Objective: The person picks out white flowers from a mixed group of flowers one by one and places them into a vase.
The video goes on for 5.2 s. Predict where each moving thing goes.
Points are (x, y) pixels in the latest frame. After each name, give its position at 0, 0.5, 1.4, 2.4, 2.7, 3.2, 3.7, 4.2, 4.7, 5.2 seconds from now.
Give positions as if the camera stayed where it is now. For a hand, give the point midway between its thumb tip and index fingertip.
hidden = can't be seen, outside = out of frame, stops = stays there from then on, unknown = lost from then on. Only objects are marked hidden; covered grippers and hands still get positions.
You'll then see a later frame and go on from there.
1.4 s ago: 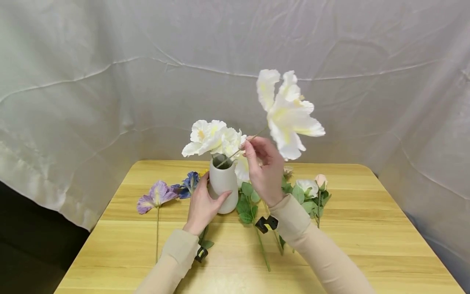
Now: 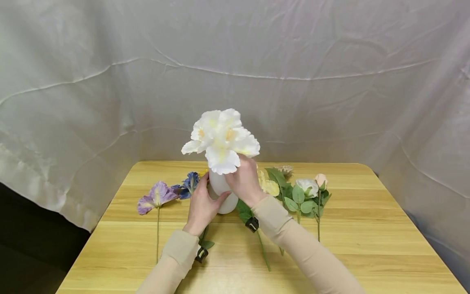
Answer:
white iris with yellow center: (226, 143) (219, 151) (215, 153) stops
left hand: (221, 181) (222, 183) (220, 186) (215, 201) (226, 206) (247, 213) (257, 220) stops
right hand: (223, 160) (219, 163) (219, 173) (244, 198) (259, 203) (284, 207) (303, 215) (300, 219) (303, 214) (299, 211)

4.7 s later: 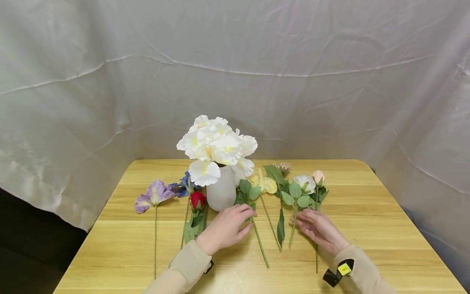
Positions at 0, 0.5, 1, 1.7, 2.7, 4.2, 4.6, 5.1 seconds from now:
white iris with yellow center: (212, 153) (212, 153) (212, 153) (212, 153) (211, 150) (204, 142) stops
white rose with leafy stem: (303, 186) (303, 187) (305, 184) (311, 163) (295, 147) (282, 134) (264, 138) (252, 141)
left hand: (256, 220) (256, 219) (254, 212) (249, 193) (240, 176) (213, 164) stops
right hand: (300, 211) (296, 208) (293, 207) (294, 195) (278, 180) (246, 149) (236, 151) (231, 151)

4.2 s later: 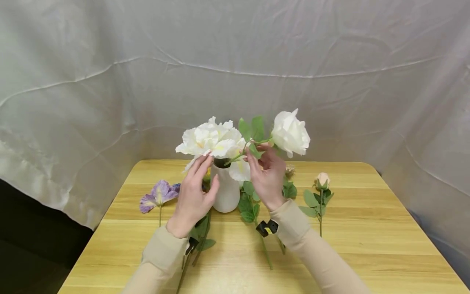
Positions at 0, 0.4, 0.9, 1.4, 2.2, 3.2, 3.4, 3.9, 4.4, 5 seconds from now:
white rose with leafy stem: (286, 136) (268, 140) (257, 142) (265, 141) (247, 162) (253, 159) (253, 159) (251, 152) (239, 152) (250, 152)
right hand: (250, 151) (240, 152) (235, 152) (239, 154) (231, 165) (237, 153) (236, 155) (243, 156) (237, 158) (239, 156)

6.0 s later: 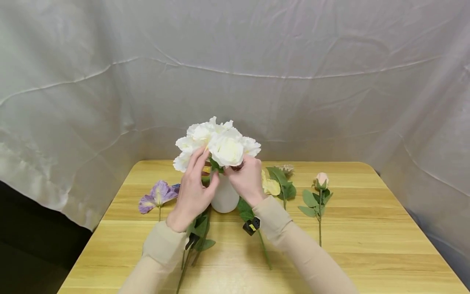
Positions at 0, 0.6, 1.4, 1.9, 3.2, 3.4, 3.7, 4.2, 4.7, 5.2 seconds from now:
white rose with leafy stem: (227, 150) (222, 156) (226, 167) stops
white rose with long leafy stem: (245, 210) (245, 210) (245, 210) (245, 210) (245, 210) (254, 200) (254, 200) (254, 199) (255, 198) (259, 195)
left hand: (216, 160) (213, 162) (211, 193) (233, 206) (245, 229) (246, 229) (247, 228) (246, 228) (245, 228) (246, 222)
right hand: (228, 163) (226, 169) (242, 183) (267, 196) (256, 230) (256, 230) (260, 222) (250, 217) (249, 219) (252, 221)

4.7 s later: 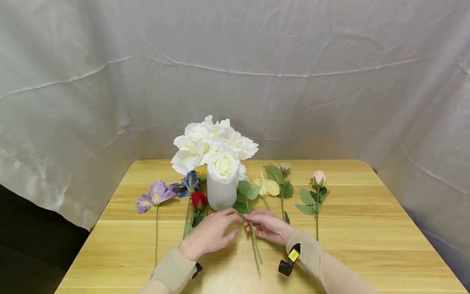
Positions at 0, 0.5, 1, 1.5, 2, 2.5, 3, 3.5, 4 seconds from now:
white rose with leafy stem: (223, 167) (223, 167) (223, 167) (223, 167) (212, 162) stops
white rose with long leafy stem: (246, 197) (248, 194) (264, 174) (282, 156) (296, 143) (328, 133) (343, 152) (322, 152) (295, 153)
left hand: (242, 227) (242, 220) (249, 201) (256, 192) (237, 182) (225, 182) (223, 184) (218, 183) (218, 181)
right hand: (246, 218) (249, 220) (254, 208) (266, 190) (270, 180) (273, 161) (267, 153) (256, 155) (245, 157)

